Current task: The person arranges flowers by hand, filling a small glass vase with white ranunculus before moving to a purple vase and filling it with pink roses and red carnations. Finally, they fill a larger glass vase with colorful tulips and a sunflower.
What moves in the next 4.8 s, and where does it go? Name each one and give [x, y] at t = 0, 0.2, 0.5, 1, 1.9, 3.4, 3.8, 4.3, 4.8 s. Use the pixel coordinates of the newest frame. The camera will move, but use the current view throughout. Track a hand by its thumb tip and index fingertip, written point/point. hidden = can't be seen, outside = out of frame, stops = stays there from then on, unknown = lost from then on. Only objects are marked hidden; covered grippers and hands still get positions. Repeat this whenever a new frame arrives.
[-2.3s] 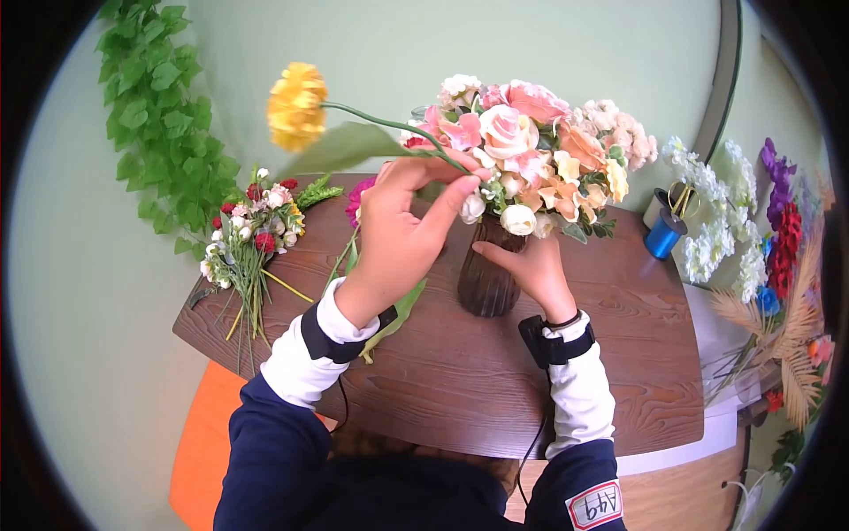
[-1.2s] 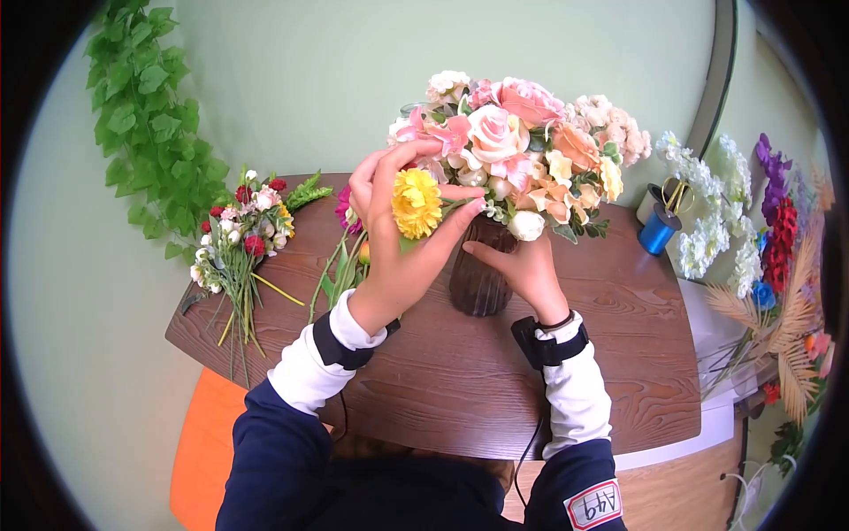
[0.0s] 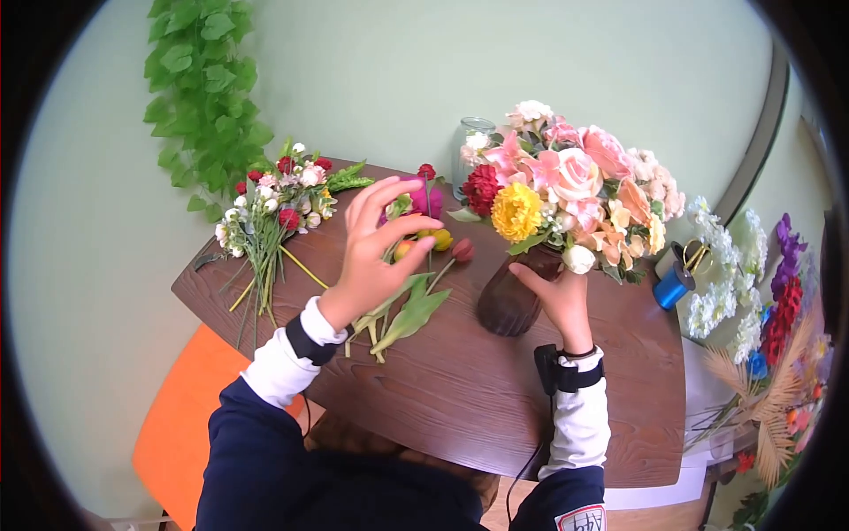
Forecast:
red ruffled flower stem: [426, 171] [426, 171] [426, 171] [426, 171] [426, 171] [282, 210] [359, 207] [379, 204] [471, 207]
left hand: [428, 244]/[434, 226] [371, 253]/[374, 242] [374, 276]/[370, 268] [376, 284]/[369, 274] [432, 229]/[434, 224] [489, 228]/[502, 215] [518, 241]/[529, 231] [477, 215]/[485, 193] [519, 223]/[494, 218]

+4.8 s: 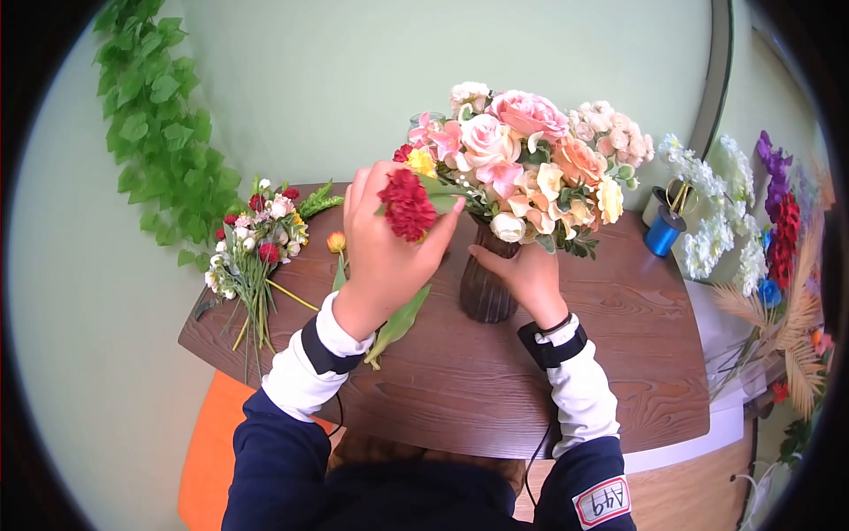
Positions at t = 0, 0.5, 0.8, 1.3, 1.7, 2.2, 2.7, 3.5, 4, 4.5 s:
red ruffled flower stem: [406, 204] [424, 175] [422, 175] [428, 183] [433, 189] stops
red ruffled flower stem: [268, 252] [268, 252] [268, 252] [268, 252] [268, 252] [268, 252] [268, 252] [268, 253] [266, 214] [267, 154]
left hand: [454, 208]/[425, 210] [443, 232]/[406, 196] [450, 195]/[432, 142] [453, 214]/[451, 205] [456, 222]/[452, 189] [249, 286]/[231, 277] [251, 304]/[241, 299] [257, 308]/[252, 305] [281, 268]/[280, 267] [302, 251]/[300, 244]
right hand: [476, 253]/[500, 215] [478, 252]/[502, 219] [477, 249]/[503, 213] [474, 247]/[495, 220] [474, 249]/[499, 215] [485, 243]/[507, 232] [483, 251]/[507, 221] [478, 249]/[504, 223] [474, 247]/[503, 239] [480, 252]/[505, 220]

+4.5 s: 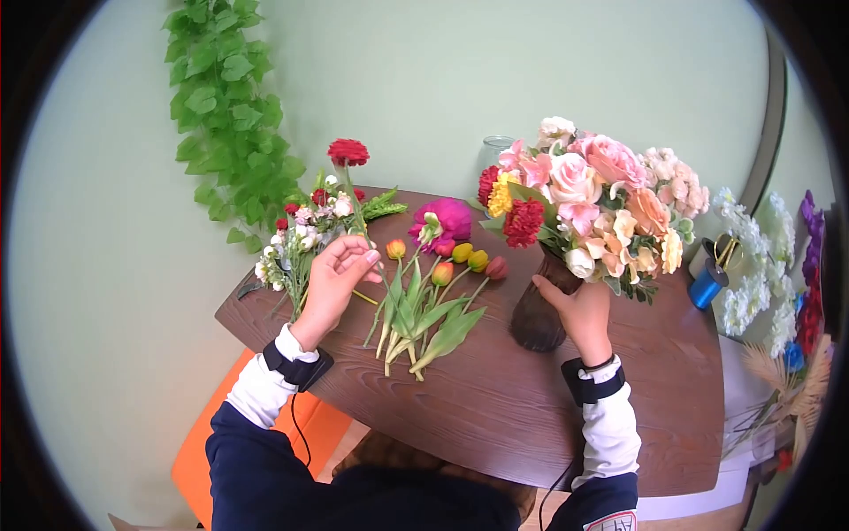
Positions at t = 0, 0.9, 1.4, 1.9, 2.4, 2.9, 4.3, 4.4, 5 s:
dark purple ribbed vase with bouquet: [543, 309] [546, 310] [546, 309] [547, 308] [548, 326] [538, 339] [546, 315] stops
red ruffled flower stem: [348, 153] [293, 181] [266, 359] [379, 139] [570, 172] [585, 295] [544, 168] [566, 170] [560, 87]
left hand: [371, 254]/[370, 247] [509, 240]/[513, 217] [533, 274]/[536, 258] [562, 245]/[573, 220] [589, 259]/[588, 243] [576, 280]/[590, 260] [587, 240]/[587, 226] [588, 245]/[587, 228] [588, 228]/[583, 218]
right hand: [542, 283]/[569, 255] [540, 283]/[568, 249] [541, 280]/[565, 274] [543, 280]/[568, 259] [541, 281]/[572, 253] [538, 285]/[571, 257] [541, 282]/[571, 251] [541, 283]/[571, 250] [541, 281]/[568, 259]

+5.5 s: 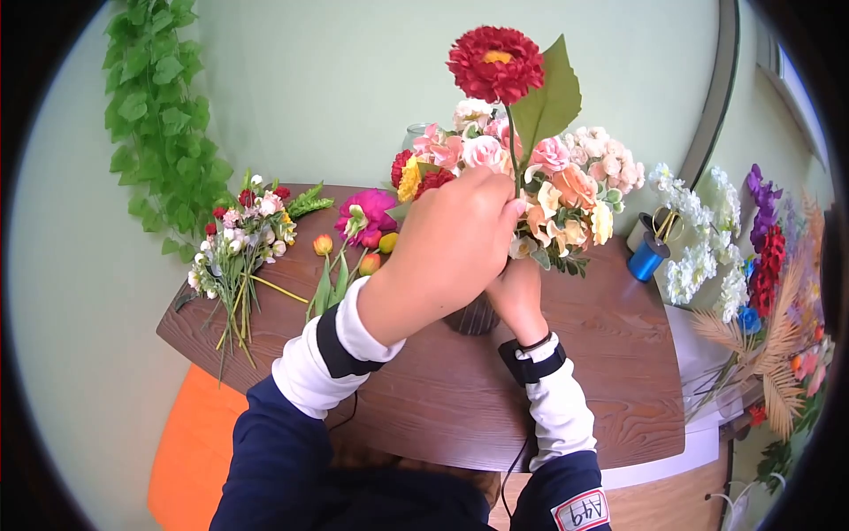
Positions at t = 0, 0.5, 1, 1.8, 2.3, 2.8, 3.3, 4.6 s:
dark purple ribbed vase with bouquet: [474, 313] [480, 322] [470, 284] [465, 286] [462, 283] [462, 281] [468, 287] [468, 297]
red ruffled flower stem: [495, 64] [544, 325] [559, 290] outside [608, 94] [527, 204] [459, 193] [528, 217]
left hand: [515, 205]/[499, 206] [509, 260]/[511, 241] [473, 285]/[456, 246] [488, 217]/[488, 201] [484, 214]/[492, 202] [478, 223]/[485, 206] [492, 232]/[484, 206] [500, 272]/[495, 234]
right hand: [466, 266]/[495, 241] [482, 264]/[491, 253] [554, 274]/[572, 261] [570, 134]/[569, 136] [532, 192]/[543, 193] [506, 248]/[519, 228] [500, 237]/[504, 222] [533, 241]/[547, 225]

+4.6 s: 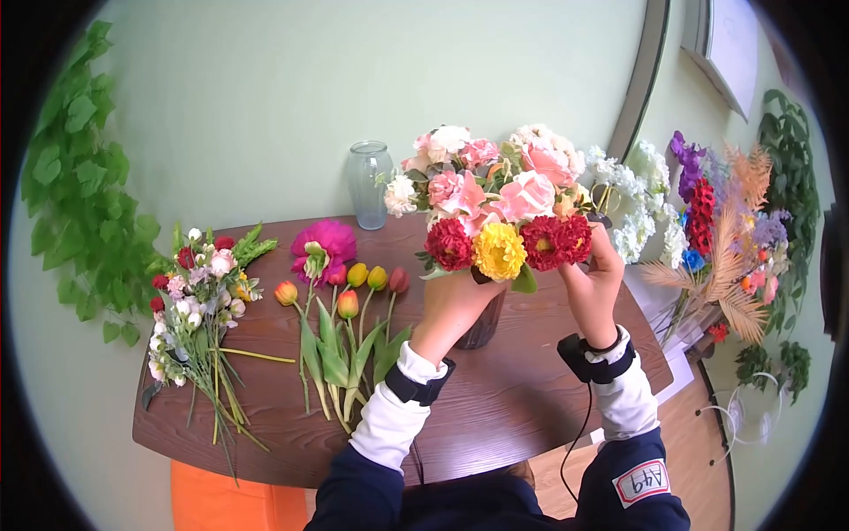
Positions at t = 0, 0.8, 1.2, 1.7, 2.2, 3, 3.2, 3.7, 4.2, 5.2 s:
dark purple ribbed vase with bouquet: [480, 313] [480, 310] [484, 307] [491, 306] [482, 306] [474, 305] [467, 303] [465, 297] stops
red ruffled flower stem: [572, 239] [584, 238] [613, 233] [598, 247] [604, 228] [542, 224] stops
red ruffled flower stem: [186, 258] [186, 258] [186, 258] [186, 258] [186, 258] [186, 258] [186, 258] [186, 258] [186, 258] [203, 249]
left hand: [507, 283]/[490, 248] [507, 276]/[492, 247] [489, 277]/[473, 255] [485, 273]/[474, 255] [492, 281]/[474, 264] [475, 279]/[463, 252] [447, 270]/[436, 258] [231, 360]/[219, 367] [220, 354]/[208, 362] [217, 325]/[214, 334]
right hand: [551, 253]/[562, 236] [545, 274]/[569, 257] [549, 256]/[559, 237] [548, 257]/[555, 240] [546, 248]/[556, 225] [484, 270]/[491, 254] [477, 266]/[488, 251] [478, 263]/[492, 243] [477, 263]/[492, 240] [483, 268]/[494, 246]

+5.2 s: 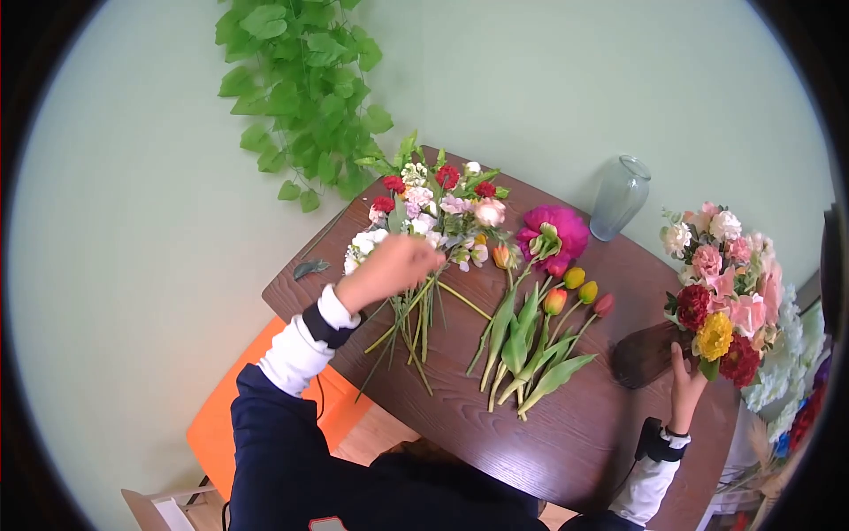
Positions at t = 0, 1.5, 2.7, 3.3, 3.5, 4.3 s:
dark purple ribbed vase with bouquet: [649, 356] [661, 365] [676, 372] [676, 373] [670, 365] [671, 368]
red ruffled flower stem: [447, 177] [537, 111] [789, 427] hidden hidden hidden
left hand: [440, 262]/[430, 266] [573, 204]/[577, 186] [665, 364]/[660, 338] [705, 331]/[702, 305] [691, 323]/[691, 303] [700, 343]/[692, 301]
right hand: [676, 348]/[692, 335] [672, 341]/[686, 326] [753, 417]/[758, 411] [786, 395]/[789, 391] [796, 371]/[796, 371] [802, 349]/[807, 346]

